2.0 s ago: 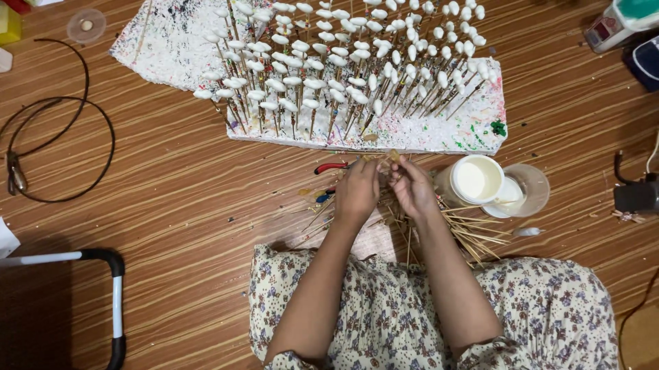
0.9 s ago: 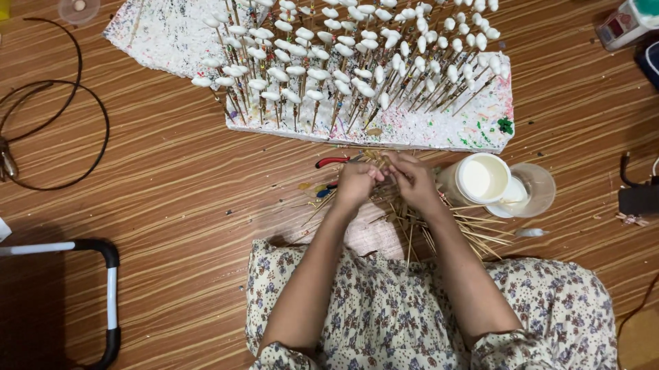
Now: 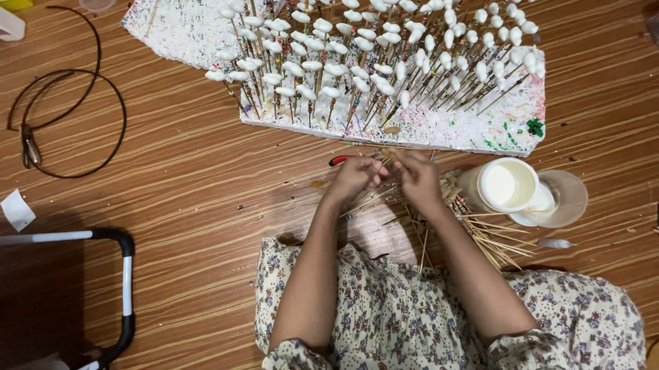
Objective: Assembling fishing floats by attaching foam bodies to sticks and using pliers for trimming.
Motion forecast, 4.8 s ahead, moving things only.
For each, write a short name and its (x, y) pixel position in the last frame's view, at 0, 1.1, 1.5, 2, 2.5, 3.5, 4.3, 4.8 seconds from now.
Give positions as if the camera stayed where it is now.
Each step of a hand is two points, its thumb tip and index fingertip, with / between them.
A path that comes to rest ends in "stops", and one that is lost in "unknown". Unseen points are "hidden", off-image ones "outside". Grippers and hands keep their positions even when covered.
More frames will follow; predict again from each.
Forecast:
blue float body: (336, 187) (336, 187) (336, 187) (340, 186) (343, 185) (350, 184) stops
thin bamboo stick: hidden hidden hidden hidden (351, 195) hidden (380, 177) (381, 176)
left hand: (381, 164)/(386, 174) (328, 184)/(325, 187) (317, 185)/(315, 184) (337, 179)/(330, 183) (366, 174)/(364, 166) (347, 188)/(342, 183) (381, 172)/(380, 169) (399, 176)/(401, 180)
right hand: (397, 163)/(392, 152) (440, 193)/(442, 191) (375, 189)/(362, 181) (345, 182)/(342, 179) (376, 171)/(375, 169) (400, 178)/(395, 165) (405, 181)/(400, 166) (415, 173)/(411, 160)

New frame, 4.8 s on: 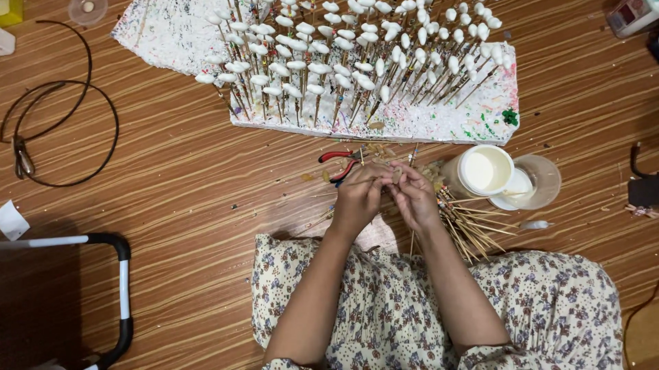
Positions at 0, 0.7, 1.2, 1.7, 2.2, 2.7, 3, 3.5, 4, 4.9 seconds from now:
thin bamboo stick: (371, 178) (372, 175) (395, 172) (393, 180) (418, 143) hidden hidden hidden hidden hidden
tan oval float body: (396, 176) (395, 169) (416, 158) (401, 169) (445, 140) hidden hidden hidden hidden hidden
left hand: (388, 177)/(390, 181) (364, 164)/(365, 167) (398, 173)/(390, 166) (389, 185)/(391, 197) (365, 166)/(366, 164) (348, 164)/(350, 163) (334, 165)/(338, 165) (308, 182)/(307, 181) (311, 181)/(310, 183) (354, 196)/(354, 192)
right hand: (403, 174)/(399, 162) (400, 173)/(403, 162) (416, 160)/(417, 150) (403, 169)/(398, 162) (448, 141)/(444, 133) (435, 189)/(431, 185) (438, 197)/(436, 191) (362, 185)/(358, 179) (333, 185)/(333, 183) (385, 172)/(393, 162)

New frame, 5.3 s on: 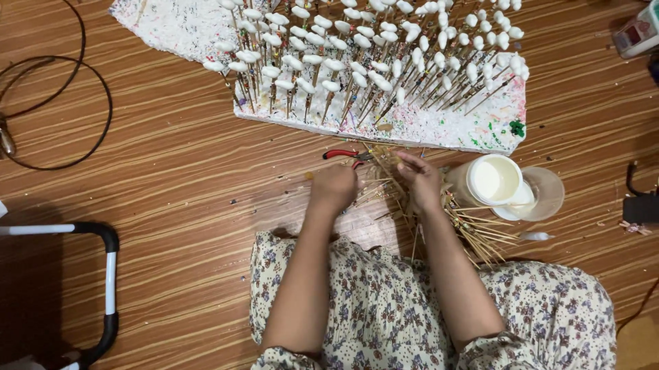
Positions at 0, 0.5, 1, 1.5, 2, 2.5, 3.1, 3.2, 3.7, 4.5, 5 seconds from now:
blue float body: (343, 184) (343, 184) (343, 184) (343, 184) (343, 184) (343, 184) (343, 184) (343, 184) (343, 184) (367, 157) (371, 153)
thin bamboo stick: (373, 165) (386, 158) (393, 157) (390, 169) (405, 159) hidden hidden hidden hidden hidden hidden
thin bamboo stick: hidden hidden hidden hidden hidden hidden (340, 161) (338, 157) (338, 155) (357, 163) (364, 157)
tan oval float body: (396, 160) (402, 153) (408, 153) (401, 164) (422, 157) hidden hidden hidden hidden hidden hidden
left hand: (350, 189)/(349, 190) (374, 167)/(378, 163) (375, 169)/(382, 161) (380, 182)/(387, 186) (351, 182)/(350, 180) (350, 181)/(351, 180) (339, 169)/(340, 165) (334, 167)/(338, 164) (334, 166)/(339, 159) (348, 171)/(349, 171) (355, 168)/(358, 166)
right hand: (399, 167)/(404, 153) (404, 161)/(407, 145) (408, 158)/(413, 144) (395, 170)/(400, 160) (413, 163)/(417, 150) (388, 181)/(390, 171) (370, 187)/(365, 178) (369, 185)/(363, 176) (353, 194)/(351, 187) (366, 166)/(374, 153) (373, 161)/(380, 152)

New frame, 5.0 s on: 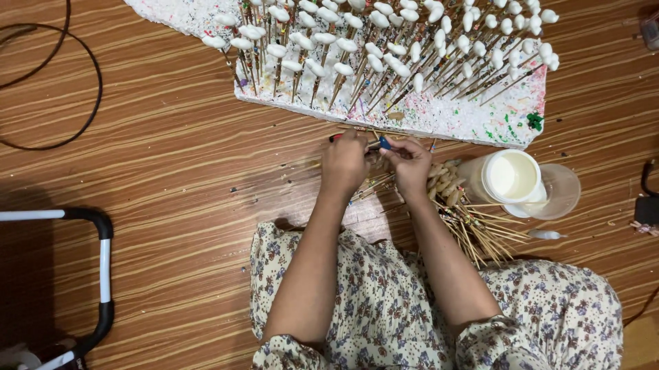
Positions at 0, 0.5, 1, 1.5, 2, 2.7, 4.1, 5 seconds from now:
blue float body: (384, 143) (376, 148) (358, 159) hidden hidden hidden (337, 162) (337, 162)
thin bamboo stick: (372, 145) (364, 149) (350, 163) (349, 149) (347, 132) (373, 138) (403, 143) (435, 138)
tan oval float body: hidden hidden hidden hidden hidden (388, 136) (411, 136) (441, 111)
left hand: (362, 155)/(364, 154) (355, 157)/(355, 157) (342, 161)/(335, 161) (313, 156)/(311, 154) (339, 147)/(336, 147) (362, 144)/(362, 147) (400, 152)/(401, 156) (380, 180)/(385, 173)
right hand: (380, 149)/(389, 140) (375, 154)/(380, 142) (363, 166)/(366, 160) (348, 165)/(345, 160) (353, 150)/(351, 141) (385, 138)/(390, 127) (409, 143)/(412, 130) (428, 146)/(429, 134)

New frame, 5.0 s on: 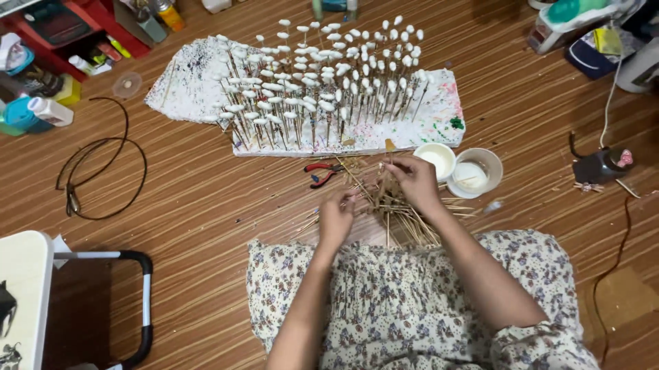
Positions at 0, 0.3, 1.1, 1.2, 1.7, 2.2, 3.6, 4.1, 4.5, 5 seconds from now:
thin bamboo stick: hidden hidden hidden hidden (344, 216) (332, 202) (339, 199) (339, 197) (343, 196) (349, 196)
left hand: (355, 201)/(358, 195) (333, 203)/(333, 200) (304, 217)/(305, 219) (311, 227)/(312, 226) (322, 225)/(322, 224) (310, 214)/(316, 212) (327, 209)/(331, 208) (332, 200)/(335, 196) (332, 200)/(336, 198) (341, 201)/(343, 200)
right hand: (385, 171)/(385, 162) (410, 199)/(410, 194) (366, 210)/(361, 203) (357, 213)/(351, 205) (357, 212)/(354, 205) (359, 205)/(357, 204) (356, 185)/(355, 180) (359, 196)/(357, 194) (352, 213)/(354, 206) (356, 198)/(360, 187)

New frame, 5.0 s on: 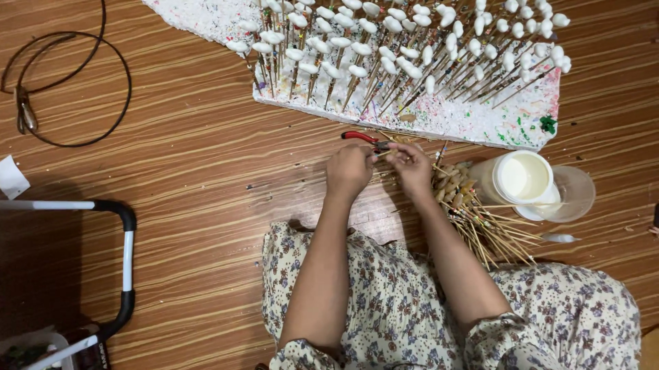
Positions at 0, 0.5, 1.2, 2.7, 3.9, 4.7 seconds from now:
thin bamboo stick: (381, 155) (390, 157) (375, 148) (365, 145) (375, 151) (455, 139)
tan oval float body: hidden hidden hidden (375, 137) (381, 143) (459, 129)
left hand: (371, 161)/(372, 159) (379, 162)/(378, 163) (365, 159)/(360, 157) (358, 155)/(356, 156) (368, 158)/(375, 160) (383, 153)/(382, 147)
right hand: (387, 157)/(393, 145) (388, 160)/(393, 149) (398, 161)/(399, 152) (381, 134)/(374, 128) (384, 146)/(380, 137) (471, 130)/(456, 120)

